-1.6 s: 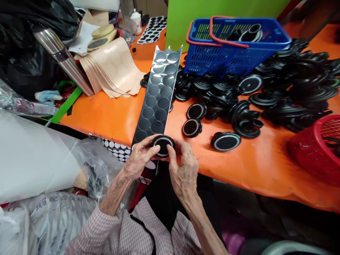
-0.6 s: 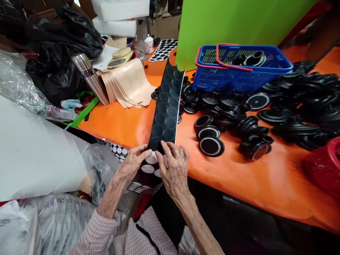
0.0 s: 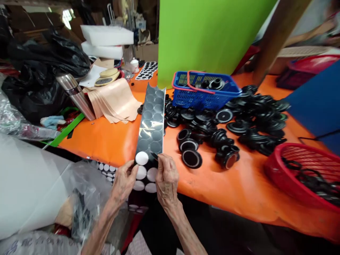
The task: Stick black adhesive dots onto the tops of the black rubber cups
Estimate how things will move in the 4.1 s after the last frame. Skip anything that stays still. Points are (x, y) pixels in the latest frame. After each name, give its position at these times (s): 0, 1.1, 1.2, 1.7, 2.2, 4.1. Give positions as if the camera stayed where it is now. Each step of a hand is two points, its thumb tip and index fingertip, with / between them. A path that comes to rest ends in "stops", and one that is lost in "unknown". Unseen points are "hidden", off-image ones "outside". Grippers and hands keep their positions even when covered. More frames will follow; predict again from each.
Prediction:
black rubber cup: (184, 135) (184, 135) (182, 134) (178, 149) (174, 160) hidden
black adhesive dot: (155, 156) (200, 173) (205, 178) (204, 173) (208, 162) (236, 148)
left hand: (141, 165)/(140, 165) (181, 135)/(194, 132) (184, 137)/(191, 132) (184, 145)/(175, 141) (182, 160)/(176, 151) (203, 137)/(201, 137)
right hand: (160, 162)/(153, 156) (213, 176)/(206, 178) (214, 180)/(207, 182) (214, 175)/(213, 174) (221, 172)/(216, 168) (236, 154)/(236, 153)

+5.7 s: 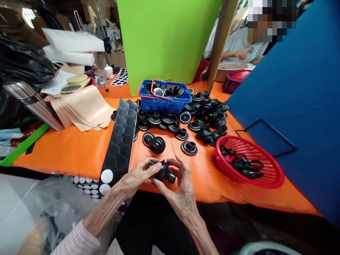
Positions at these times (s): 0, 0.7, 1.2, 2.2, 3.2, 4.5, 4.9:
sheet of black adhesive dots: (121, 140) (121, 140) (121, 140) (121, 140) (121, 140) (121, 143) (114, 142)
black rubber cup: (157, 169) (149, 165) (154, 172) (154, 178) (153, 181) (144, 161) (144, 161)
black rubber cup: (167, 174) (157, 165) (165, 170) (168, 155) stops
black adhesive dot: (173, 149) (163, 152) (166, 152) (156, 181) (151, 184) hidden hidden
left hand: (163, 164)/(163, 164) (142, 163)/(148, 166) (147, 166)/(151, 169) (155, 189)/(154, 172) (151, 187)/(151, 175) (109, 177)/(97, 173) (104, 177)/(107, 175)
right hand: (158, 178)/(174, 157) (144, 169)/(164, 154) (155, 168)/(174, 157) (166, 182)/(163, 185) (160, 183)/(159, 188) (125, 190)/(124, 179) (112, 185)/(117, 174)

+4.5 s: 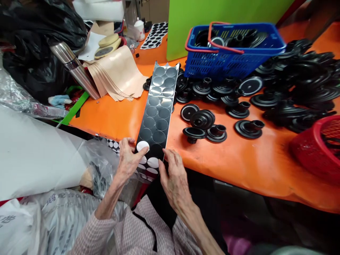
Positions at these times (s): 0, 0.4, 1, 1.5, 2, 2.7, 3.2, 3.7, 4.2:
sheet of black adhesive dots: (158, 113) (150, 112) stops
black rubber cup: (193, 135) (193, 135) (193, 135) (193, 135) (191, 144) (184, 135) stops
black rubber cup: (216, 133) (216, 133) (216, 133) (216, 133) (216, 133) (216, 133) (217, 155) (207, 151) (203, 152)
black adhesive dot: (156, 151) (154, 149) (156, 152) (192, 148) (216, 165) (239, 120) (243, 142) (241, 168) (235, 161)
left hand: (146, 146)/(134, 141) (144, 144)/(144, 144) (150, 143)/(148, 153) (174, 123)/(171, 132) (194, 144)/(183, 137) (191, 129)/(182, 119) (219, 160)/(230, 148) (216, 148)/(210, 142) (211, 150)/(209, 146)
right hand: (164, 160)/(162, 150) (150, 153)/(154, 144) (162, 156)/(158, 150) (201, 152)/(197, 154) (227, 168)/(231, 160) (225, 129)/(240, 125) (246, 147)/(250, 147) (260, 160)/(254, 164) (247, 159)/(243, 159)

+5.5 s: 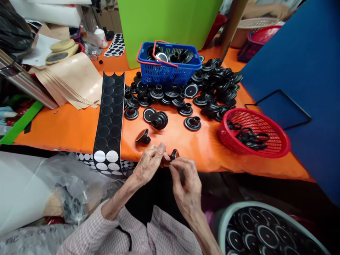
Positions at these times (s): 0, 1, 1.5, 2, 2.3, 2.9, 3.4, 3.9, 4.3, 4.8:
sheet of black adhesive dots: (110, 119) (110, 119) (110, 119) (110, 119) (110, 119) (110, 119) (110, 119) (110, 119) (110, 119) (116, 122)
black rubber cup: (168, 157) (167, 153) (163, 156) (164, 156) (163, 156) (158, 155) (127, 138) hidden hidden hidden
black adhesive dot: (167, 161) (182, 162) (167, 157) (165, 157) (164, 156) (158, 155) (127, 138) hidden hidden hidden
left hand: (164, 143)/(169, 161) (170, 156)/(168, 143) (165, 162)/(164, 144) (165, 163)/(163, 144) (164, 161)/(163, 145) (159, 157)/(157, 146) (126, 133)/(129, 128) (151, 12)/(147, 16) (94, 146)/(90, 140) (100, 153)/(98, 155)
right hand: (174, 164)/(171, 165) (190, 161)/(192, 155) (177, 155)/(175, 160) (173, 155)/(171, 159) (173, 155)/(171, 160) (166, 156)/(172, 155) (147, 131)/(148, 136) (190, 31)/(191, 31) (127, 144)/(125, 141) (123, 143)/(126, 141)

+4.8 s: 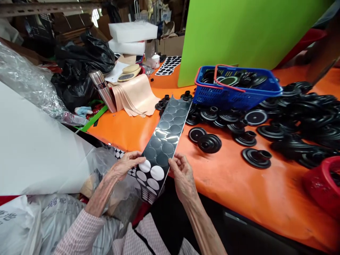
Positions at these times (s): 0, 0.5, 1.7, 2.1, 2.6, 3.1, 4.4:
sheet of black adhesive dots: (167, 135) (171, 130) stops
black rubber cup: (212, 142) (212, 142) (207, 141) (202, 143) (197, 156) (196, 161) (197, 170)
black rubber cup: (208, 145) (208, 145) (214, 144) (217, 148) (216, 153) (236, 162) (250, 176)
black adhesive dot: hidden (159, 154) (242, 147) (228, 138) (230, 136) (247, 154) (201, 171)
left hand: (148, 159)/(143, 160) (153, 157)/(155, 156) (210, 144)/(210, 141) (202, 147)/(197, 144) (197, 148)/(200, 151) (201, 161)/(200, 158) (199, 176)/(200, 161)
right hand: (170, 156)/(171, 154) (156, 157)/(157, 150) (246, 161)/(246, 155) (213, 149)/(227, 141) (212, 147)/(222, 140) (258, 159)/(252, 156) (213, 172)/(209, 178)

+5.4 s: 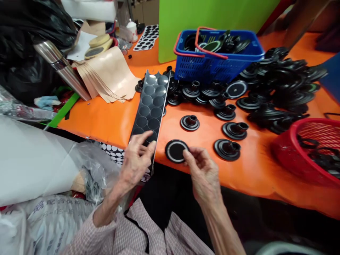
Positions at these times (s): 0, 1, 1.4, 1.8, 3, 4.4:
black rubber cup: (190, 123) (190, 123) (190, 123) (191, 121) (171, 143) (164, 135)
black rubber cup: (176, 151) (197, 131) (197, 131) (197, 131) (197, 131) (175, 121)
black adhesive dot: hidden (144, 131) (153, 136) (200, 140) (172, 143) (164, 134)
left hand: (156, 143)/(153, 134) (137, 137)/(138, 140) (158, 136)/(152, 138) (190, 121)/(198, 113) (170, 148)/(175, 134) (163, 131)/(165, 125)
right hand: (184, 149)/(187, 150) (149, 133)/(145, 132) (158, 146)/(157, 138) (208, 143)/(204, 148) (182, 142)/(179, 148) (176, 119)/(177, 120)

